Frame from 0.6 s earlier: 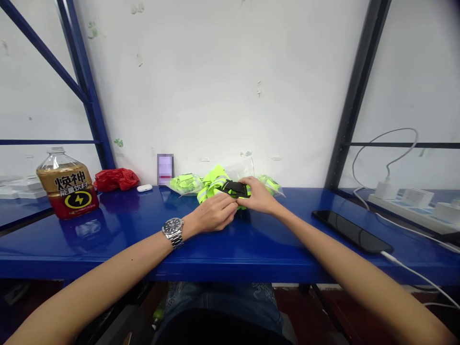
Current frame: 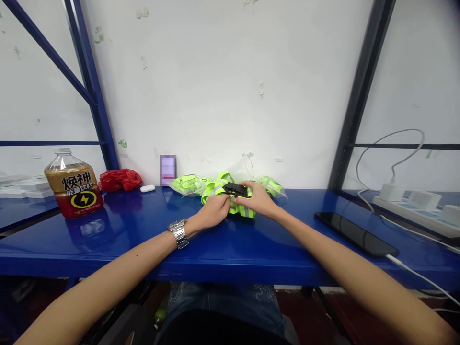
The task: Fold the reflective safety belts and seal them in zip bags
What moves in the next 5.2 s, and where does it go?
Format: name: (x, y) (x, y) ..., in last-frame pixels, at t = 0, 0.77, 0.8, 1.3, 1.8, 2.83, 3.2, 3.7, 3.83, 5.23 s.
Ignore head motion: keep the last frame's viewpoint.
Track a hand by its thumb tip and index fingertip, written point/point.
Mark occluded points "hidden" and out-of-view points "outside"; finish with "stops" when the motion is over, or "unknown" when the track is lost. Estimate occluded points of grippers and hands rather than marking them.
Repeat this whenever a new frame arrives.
neon yellow reflective safety belt: (227, 195) (228, 194) (229, 195) (227, 190) (223, 185) (227, 188) (228, 189) (227, 194) (225, 195) (226, 198)
left hand: (229, 200)/(231, 207) (227, 173)/(232, 178) (227, 174)/(230, 177) (220, 170)/(226, 173) (219, 167)/(223, 167) (222, 173)/(224, 178) (222, 182)/(221, 182) (219, 197)/(224, 193) (219, 201)/(223, 199) (238, 214)/(241, 203)
right hand: (233, 198)/(236, 188) (234, 196)/(234, 182) (235, 195)/(237, 178) (223, 209)/(212, 207) (220, 209)/(215, 210) (243, 182)/(238, 175) (242, 187)/(239, 178) (239, 205)/(245, 209) (238, 209)/(245, 212) (225, 240)/(215, 216)

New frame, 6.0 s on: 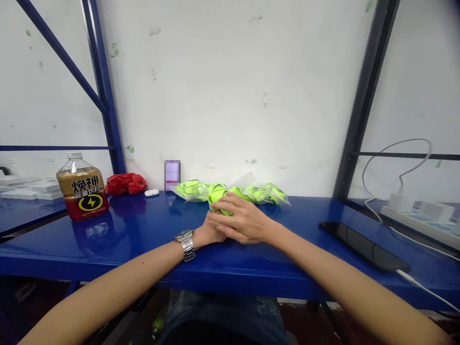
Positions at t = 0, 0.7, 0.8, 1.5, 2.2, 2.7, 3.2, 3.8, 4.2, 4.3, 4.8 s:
neon yellow reflective safety belt: (225, 198) (233, 208) (233, 208) (234, 203) (236, 204) (235, 209) (232, 205) (233, 205) (233, 211) stops
left hand: (235, 226)/(236, 221) (233, 222)/(227, 230) (233, 222)/(227, 230) (231, 226)/(233, 214) (234, 211)/(234, 209) (236, 213)/(234, 211) (236, 208)/(231, 217) (230, 213)/(230, 212) (232, 206)/(223, 217) (233, 207)/(223, 220) (229, 207)/(218, 220)
right hand: (222, 228)/(210, 218) (237, 237)/(228, 207) (239, 235)/(228, 207) (239, 222)/(232, 214) (241, 211)/(246, 218) (240, 214)/(241, 213) (239, 227)/(237, 219) (240, 215)/(240, 214) (236, 209)/(245, 215) (236, 209)/(242, 210) (243, 217)/(238, 215)

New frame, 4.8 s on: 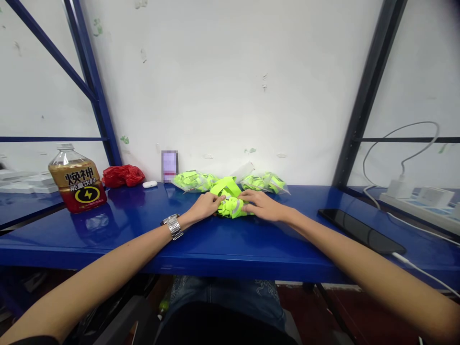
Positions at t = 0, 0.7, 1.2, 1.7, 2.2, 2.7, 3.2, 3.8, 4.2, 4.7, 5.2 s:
neon yellow reflective safety belt: (230, 198) (232, 196) (232, 196) (234, 199) (232, 202) (232, 200) (232, 203) (231, 210) (232, 210) (232, 212) (231, 209)
left hand: (227, 197)/(216, 209) (232, 215)/(224, 205) (229, 204)/(220, 206) (228, 199)/(217, 205) (227, 194)/(220, 193) (229, 210)/(228, 194) (231, 198)/(216, 204) (225, 198)/(234, 201) (229, 202)/(235, 200) (228, 221)/(233, 203) (226, 220)/(231, 206)
right hand: (241, 206)/(236, 204) (240, 208)/(239, 197) (240, 201)/(244, 203) (241, 197)/(241, 195) (237, 215)/(241, 205) (239, 206)/(243, 205) (239, 195)/(245, 205) (243, 198)/(234, 195) (243, 200)/(234, 198) (240, 207)/(234, 201) (237, 219)/(236, 204)

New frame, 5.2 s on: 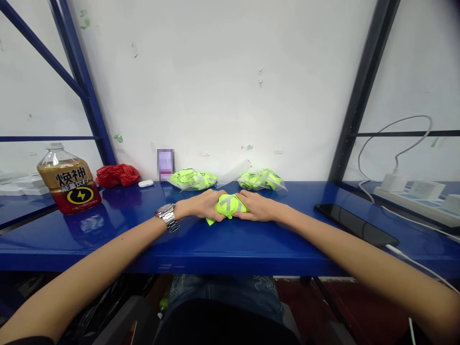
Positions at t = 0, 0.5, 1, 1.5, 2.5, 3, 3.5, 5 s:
neon yellow reflective safety belt: (228, 206) (232, 200) (257, 184) (251, 183) (257, 197) (253, 199) (251, 195) (250, 188)
left hand: (223, 218)/(228, 203) (231, 207)/(229, 189) (257, 195)/(254, 173) (253, 195)/(248, 174) (255, 205)/(267, 188) (255, 217)/(262, 183) (249, 214)/(252, 180) (241, 193)/(246, 178)
right hand: (234, 216)/(233, 201) (239, 187)/(236, 193) (270, 170)/(260, 178) (262, 168)/(250, 170) (252, 190)/(246, 191) (254, 188)/(242, 191) (250, 189)/(242, 184) (243, 185)/(242, 179)

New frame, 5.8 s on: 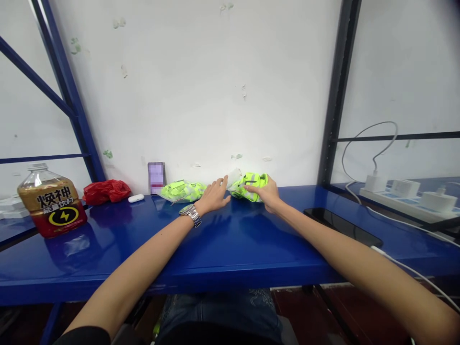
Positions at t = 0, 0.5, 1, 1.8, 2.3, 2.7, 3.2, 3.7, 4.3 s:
neon yellow reflective safety belt: (254, 185) (256, 179) (253, 181) (249, 186) (240, 196) (237, 199) (237, 194) stops
clear plastic zip bag: (230, 179) (229, 184) (211, 212) (208, 199) (192, 201) (189, 201) (193, 198) (196, 199) (199, 192)
left hand: (229, 196)/(228, 175) (223, 192)/(233, 178) (210, 229)/(213, 210) (232, 216)/(224, 172) (231, 214)/(223, 172) (229, 214)/(228, 177) (229, 198)/(225, 187) (223, 190)/(221, 196) (221, 192)/(221, 197)

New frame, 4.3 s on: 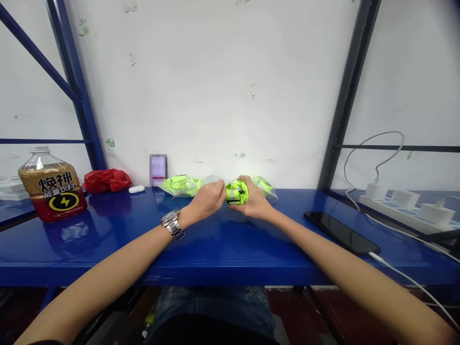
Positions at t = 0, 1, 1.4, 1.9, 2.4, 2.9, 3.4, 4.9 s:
neon yellow reflective safety belt: (237, 193) (239, 202) (238, 208) (238, 206) (236, 206) (235, 200) (234, 207) (234, 208)
clear plastic zip bag: (208, 187) (200, 198) (197, 200) (200, 196) (201, 197) (200, 196) (198, 200) (202, 198)
left hand: (225, 189)/(223, 194) (228, 216)/(236, 185) (229, 220)/(238, 193) (232, 219)/(243, 193) (230, 219)/(239, 185) (226, 212)/(231, 188) (227, 217)/(232, 198) (230, 218)/(233, 196)
right hand: (232, 208)/(236, 183) (233, 202)/(233, 197) (231, 208)/(229, 195) (225, 207)/(230, 193) (224, 202)/(228, 193) (228, 201)/(235, 192) (228, 206)/(238, 212) (232, 216)/(238, 214)

